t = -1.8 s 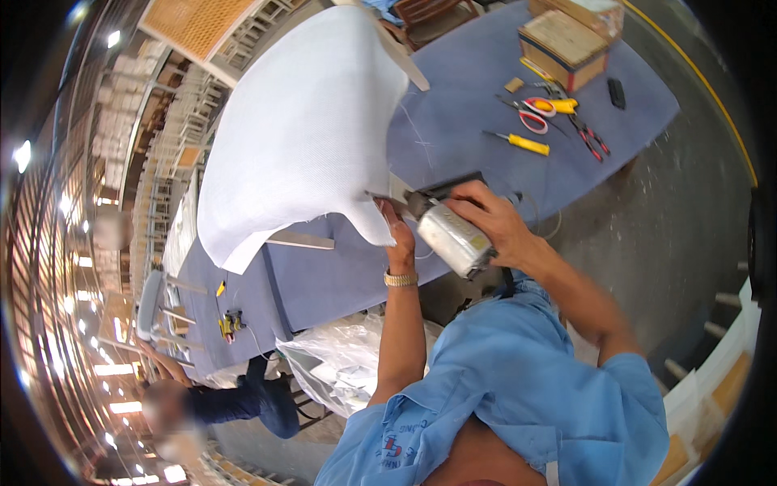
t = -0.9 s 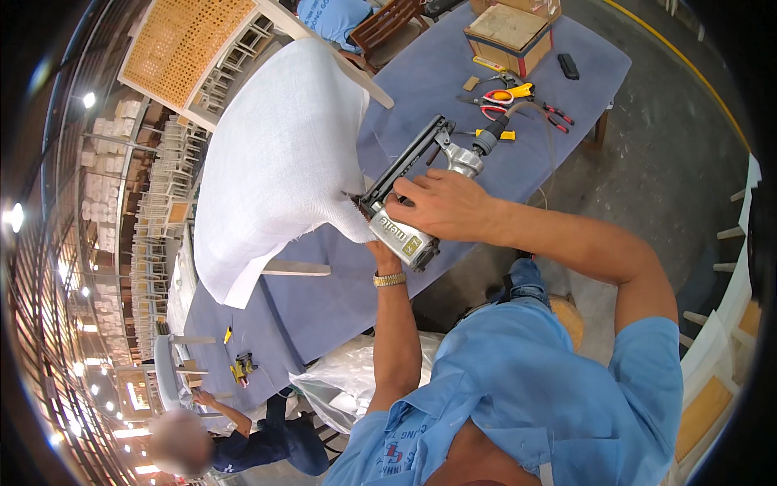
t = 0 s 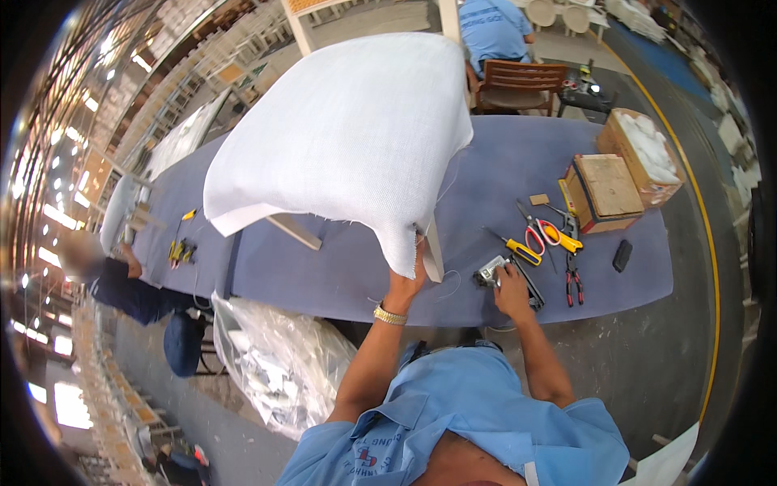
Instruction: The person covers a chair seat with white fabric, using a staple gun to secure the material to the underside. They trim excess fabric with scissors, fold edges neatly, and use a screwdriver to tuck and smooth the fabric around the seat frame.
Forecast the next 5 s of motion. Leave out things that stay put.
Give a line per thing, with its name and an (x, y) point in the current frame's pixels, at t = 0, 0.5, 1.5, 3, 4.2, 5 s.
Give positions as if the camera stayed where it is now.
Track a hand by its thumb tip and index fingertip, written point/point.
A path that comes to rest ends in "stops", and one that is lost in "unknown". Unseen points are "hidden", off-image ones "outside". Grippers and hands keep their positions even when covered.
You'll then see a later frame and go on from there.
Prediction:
white seat fabric: (346, 134) (336, 140) (359, 129) (426, 156) stops
left hand: (422, 242)/(415, 224) (398, 272)/(379, 277) (407, 271)/(402, 276) (399, 226)/(435, 196) (406, 230)/(425, 197) (419, 233)/(431, 167)
right hand: (494, 290)/(497, 268) (423, 222)/(376, 203) (416, 233)/(407, 180) (393, 238)/(392, 253) (392, 242)/(392, 226) (389, 247)/(407, 258)

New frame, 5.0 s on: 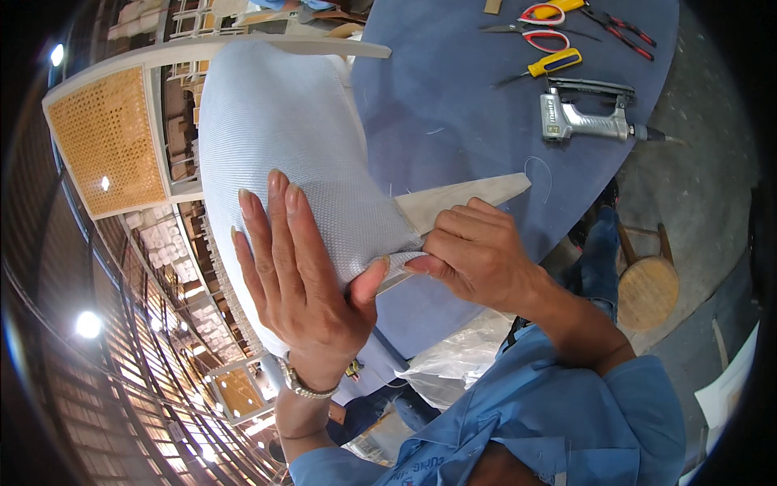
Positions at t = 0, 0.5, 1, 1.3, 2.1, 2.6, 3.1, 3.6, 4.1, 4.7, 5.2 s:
silver pneumatic staple gun: (586, 115) (586, 115) (586, 115) (586, 115) (586, 115) (586, 115) (586, 115) (586, 115) (586, 115) (585, 118) (596, 169)
white seat fabric: (285, 164) (268, 165) (292, 145) (300, 152) (294, 148) (272, 220) (280, 214) (274, 237) (263, 226) (275, 216) (294, 227)
left hand: (391, 258)/(294, 186) (396, 291)/(385, 202) (401, 278)/(372, 236) (394, 272)/(367, 228) (405, 262)/(370, 227) (424, 269)/(416, 230) (422, 245)/(410, 155) (444, 198)/(428, 165) (444, 199)/(430, 171) (449, 225)/(424, 173) (455, 177)/(442, 150)
right hand: (409, 273)/(441, 260) (412, 267)/(446, 251) (407, 272)/(441, 258) (410, 284)/(446, 266) (417, 263)/(448, 254) (424, 242)/(444, 238) (427, 236)/(450, 233) (406, 262)/(434, 209) (384, 250)/(392, 188) (565, 130)/(539, 105) (584, 174)/(582, 130)

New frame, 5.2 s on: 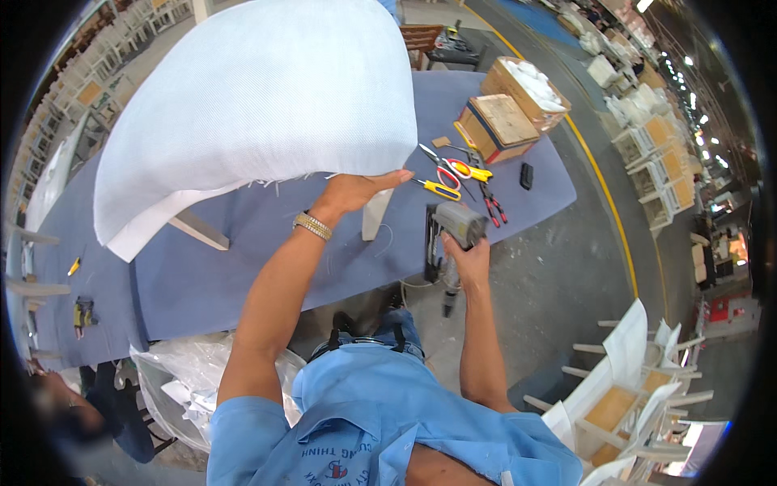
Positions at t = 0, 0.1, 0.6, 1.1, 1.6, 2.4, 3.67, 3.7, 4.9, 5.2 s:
silver pneumatic staple gun: (452, 237) (465, 241) (439, 230) (435, 240) (431, 243) (449, 212) (440, 222) stops
white seat fabric: (267, 103) (274, 104) (279, 113) (282, 118) (301, 132) (284, 88) (331, 94) (330, 93) (315, 104) (317, 123)
left hand: (406, 176)/(400, 163) (414, 180)/(406, 170) (417, 177)/(423, 172) (418, 183)/(421, 171) (411, 196)/(415, 180) (414, 153)/(401, 133) (400, 188)/(370, 163) (400, 187)/(370, 163) (386, 232)/(331, 213) (365, 221)/(343, 204)
right hand: (442, 237)/(453, 219) (446, 249)/(461, 224) (411, 238)/(436, 200) (406, 241)/(438, 202) (402, 230)/(435, 194) (440, 223)/(446, 179) (621, 228)/(617, 212) (619, 232)/(612, 215) (451, 194)/(448, 179) (450, 192)/(445, 183)

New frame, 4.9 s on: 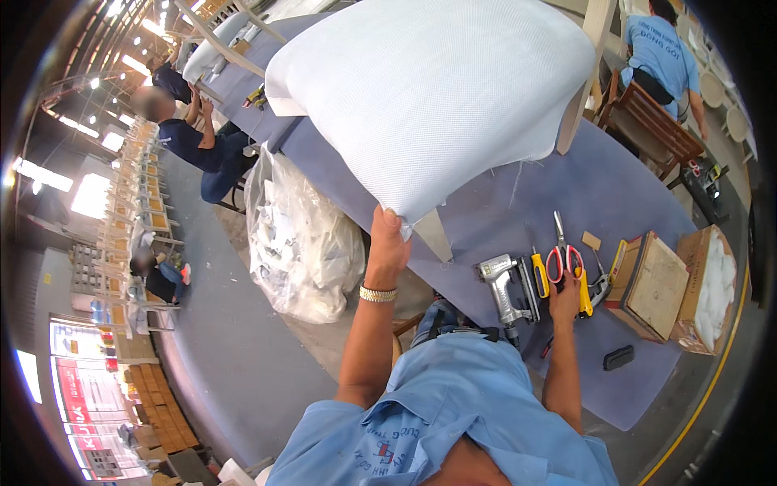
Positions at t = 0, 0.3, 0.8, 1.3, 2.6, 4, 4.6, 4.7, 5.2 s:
yellow-handled screwdriver: (539, 272) (539, 272) (539, 272) (556, 256) (354, 276) (578, 286) (576, 299) stops
thin metal tucking blade: hidden hidden hidden hidden hidden hidden (434, 230) (419, 232) (521, 284)
white seat fabric: (431, 91) (434, 112) (430, 128) (416, 102) (397, 122) (405, 145) stops
left hand: (384, 219)/(397, 181) (397, 204)/(414, 185) (415, 212)/(412, 199) (386, 176)/(428, 176) (367, 180)/(415, 182) (227, 450)/(142, 349) (267, 469)/(154, 436) (248, 460)/(154, 416) (323, 219)/(330, 192)
right hand: (555, 287)/(567, 273) (556, 284)/(562, 274) (562, 273)/(569, 270) (549, 260)/(555, 251) (374, 294)/(349, 288) (570, 302)/(575, 292) (448, 257)/(438, 228) (434, 255)/(421, 228) (499, 262)/(488, 262)

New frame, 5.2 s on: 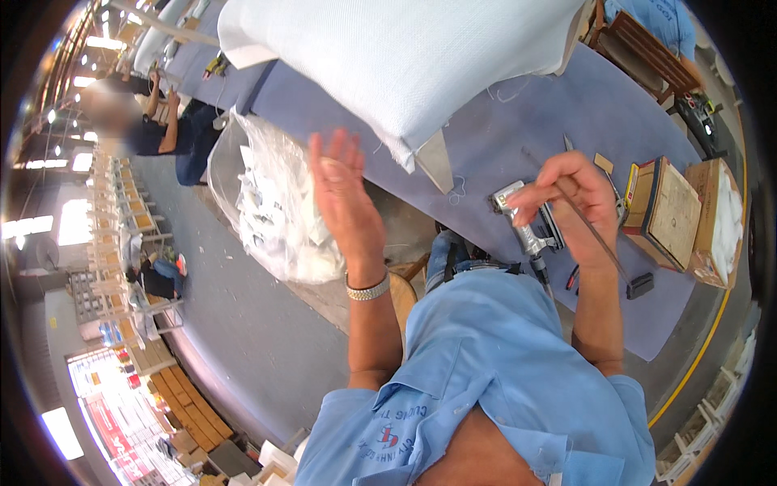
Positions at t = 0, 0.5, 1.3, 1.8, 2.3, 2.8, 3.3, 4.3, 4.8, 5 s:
yellow-handled screwdriver: (602, 227) (602, 227) (602, 227) (602, 227) (602, 227) (602, 227) (602, 227) (602, 227) (603, 203) (595, 220)
thin metal tucking blade: (578, 214) (449, 169) (420, 149) (415, 148) (416, 150) (419, 148) (412, 150) (552, 220) hidden hidden
white seat fabric: (401, 55) (407, 31) (408, 19) (418, 15) (415, 19) (410, 17) (416, 10) (413, 21) (417, 11) (412, 20)
left hand: (316, 165)/(318, 134) (364, 130)/(397, 102) (358, 142)/(397, 106) (368, 142)/(391, 102) (366, 144)/(403, 109) (368, 141)/(404, 107) (372, 142)/(395, 105) (395, 146)/(385, 121) (369, 150)/(383, 119) (412, 145)/(414, 130)
right hand: (552, 189)/(536, 189) (481, 212)/(460, 167) (435, 168)/(440, 164) (433, 166)/(422, 150) (435, 170)/(447, 170) (432, 164)/(444, 167) (431, 167)/(427, 158) (556, 223)/(557, 216) (588, 204)/(597, 203) (585, 231)/(602, 225)

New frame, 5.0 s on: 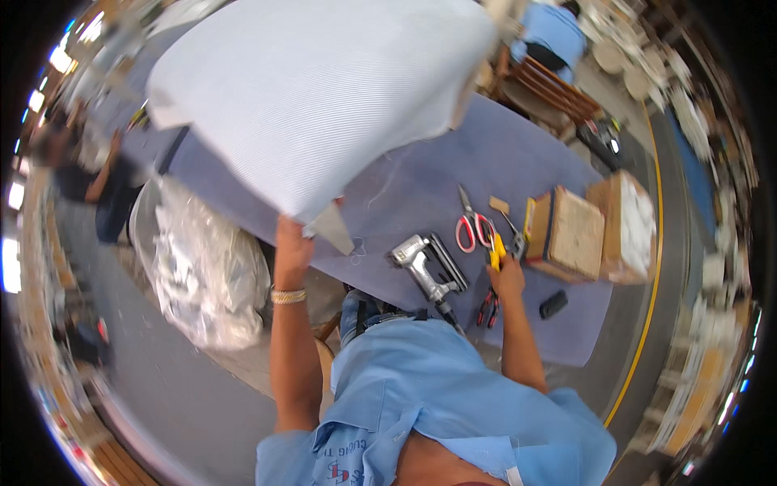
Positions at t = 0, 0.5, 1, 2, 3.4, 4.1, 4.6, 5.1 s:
yellow-handled screwdriver: (494, 256) (261, 386) (317, 383) (474, 262) stops
small brown cardboard piece: (499, 204) (499, 204) (499, 204) (495, 201) (321, 228) (318, 224) (321, 225) (325, 220)
white seat fabric: (316, 91) (291, 89) (306, 92) (311, 108) (291, 92) (288, 94) (292, 103) (318, 97)
left hand: (312, 212)/(314, 197) (292, 191)/(329, 182) (310, 199)/(332, 185) (302, 230)/(309, 211) (334, 215)/(339, 187) (334, 217)/(340, 189) (339, 219)/(340, 188) (352, 216)/(341, 189)
right hand: (488, 268)/(503, 259) (363, 291)/(339, 273) (369, 332)/(347, 321) (485, 215)/(487, 204) (337, 223)/(350, 215) (335, 219)/(354, 217) stops

